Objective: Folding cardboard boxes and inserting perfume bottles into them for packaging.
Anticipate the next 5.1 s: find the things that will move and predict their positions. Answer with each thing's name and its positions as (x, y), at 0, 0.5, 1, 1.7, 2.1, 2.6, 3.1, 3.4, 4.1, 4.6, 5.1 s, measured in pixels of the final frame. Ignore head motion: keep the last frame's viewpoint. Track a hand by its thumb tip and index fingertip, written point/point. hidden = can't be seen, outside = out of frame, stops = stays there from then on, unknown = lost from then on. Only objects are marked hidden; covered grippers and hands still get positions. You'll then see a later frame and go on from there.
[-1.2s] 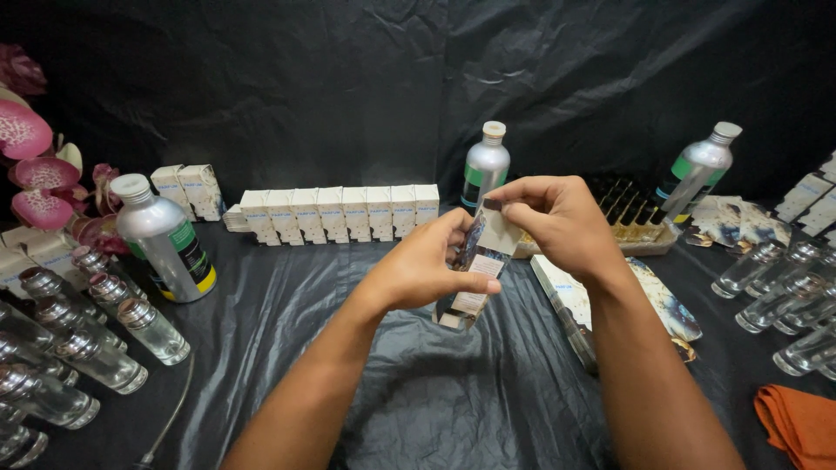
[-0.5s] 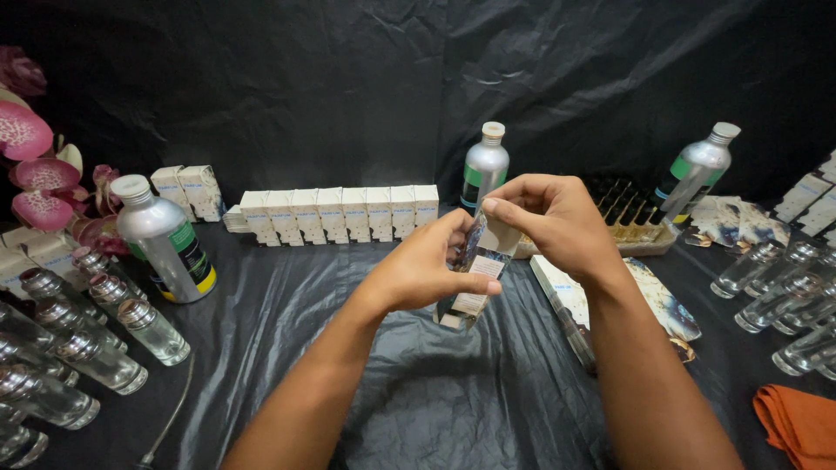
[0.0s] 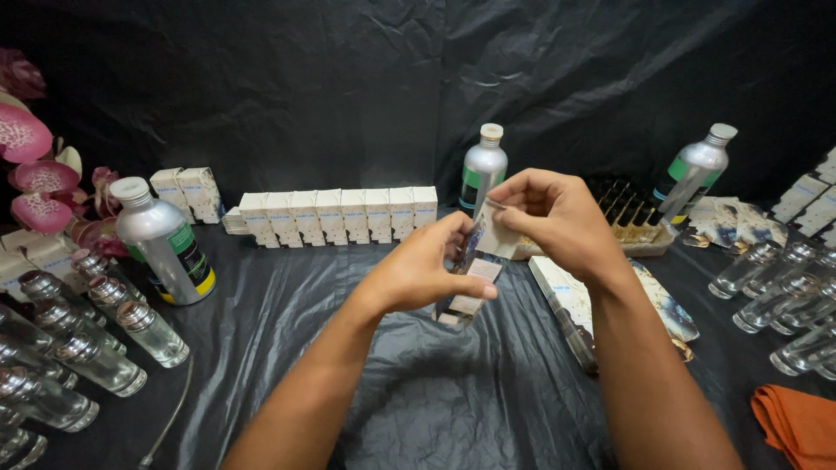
small printed cardboard perfume box: (474, 268) (477, 247) (475, 251) (473, 257) (473, 257) (472, 229) (497, 257) (489, 259) (503, 262) (486, 266) (466, 276)
small amber perfume bottle with black cap: hidden hidden hidden hidden hidden hidden hidden hidden hidden (527, 197) (473, 246)
left hand: (488, 295)/(481, 241) (480, 263)/(469, 188) (479, 260)/(486, 205) (475, 256)/(468, 204) (478, 253)/(478, 205) (463, 227)/(434, 184) (500, 283)/(493, 240) (496, 275)/(482, 238) (508, 277)/(496, 248) (492, 282)/(479, 250) (471, 289)/(459, 257)
right hand: (497, 218)/(488, 195) (512, 180)/(513, 186) (510, 203)/(505, 184) (492, 208)/(486, 197) (491, 218)/(486, 209) (492, 256)/(493, 193) (479, 262)/(488, 186) (523, 195)/(515, 195) (525, 221)/(522, 214) (534, 180)/(529, 170) (479, 231)/(477, 223)

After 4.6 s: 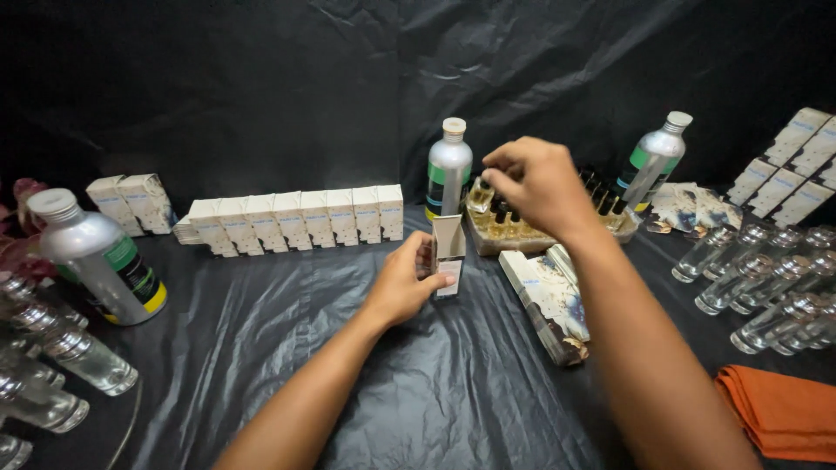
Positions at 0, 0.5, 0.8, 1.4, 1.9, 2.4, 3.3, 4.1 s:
small printed cardboard perfume box: (447, 265) (428, 276) (426, 277) (424, 280) (425, 278) stops
small amber perfume bottle with black cap: (482, 193) (427, 246) (424, 261) hidden hidden hidden hidden hidden
left hand: (454, 280)/(440, 249) (433, 290)/(420, 257) (432, 289)/(419, 256) (432, 288)/(420, 251) (431, 287)/(415, 243) (432, 283)/(420, 244) (432, 279)/(421, 256) (438, 292)/(425, 244)
right hand: (489, 175)/(483, 166) (433, 230)/(431, 223) (423, 251)/(422, 249) (427, 263)/(426, 258) (419, 253)/(419, 247) (446, 272)/(435, 252) (433, 257)/(431, 251) (430, 272)/(430, 247)

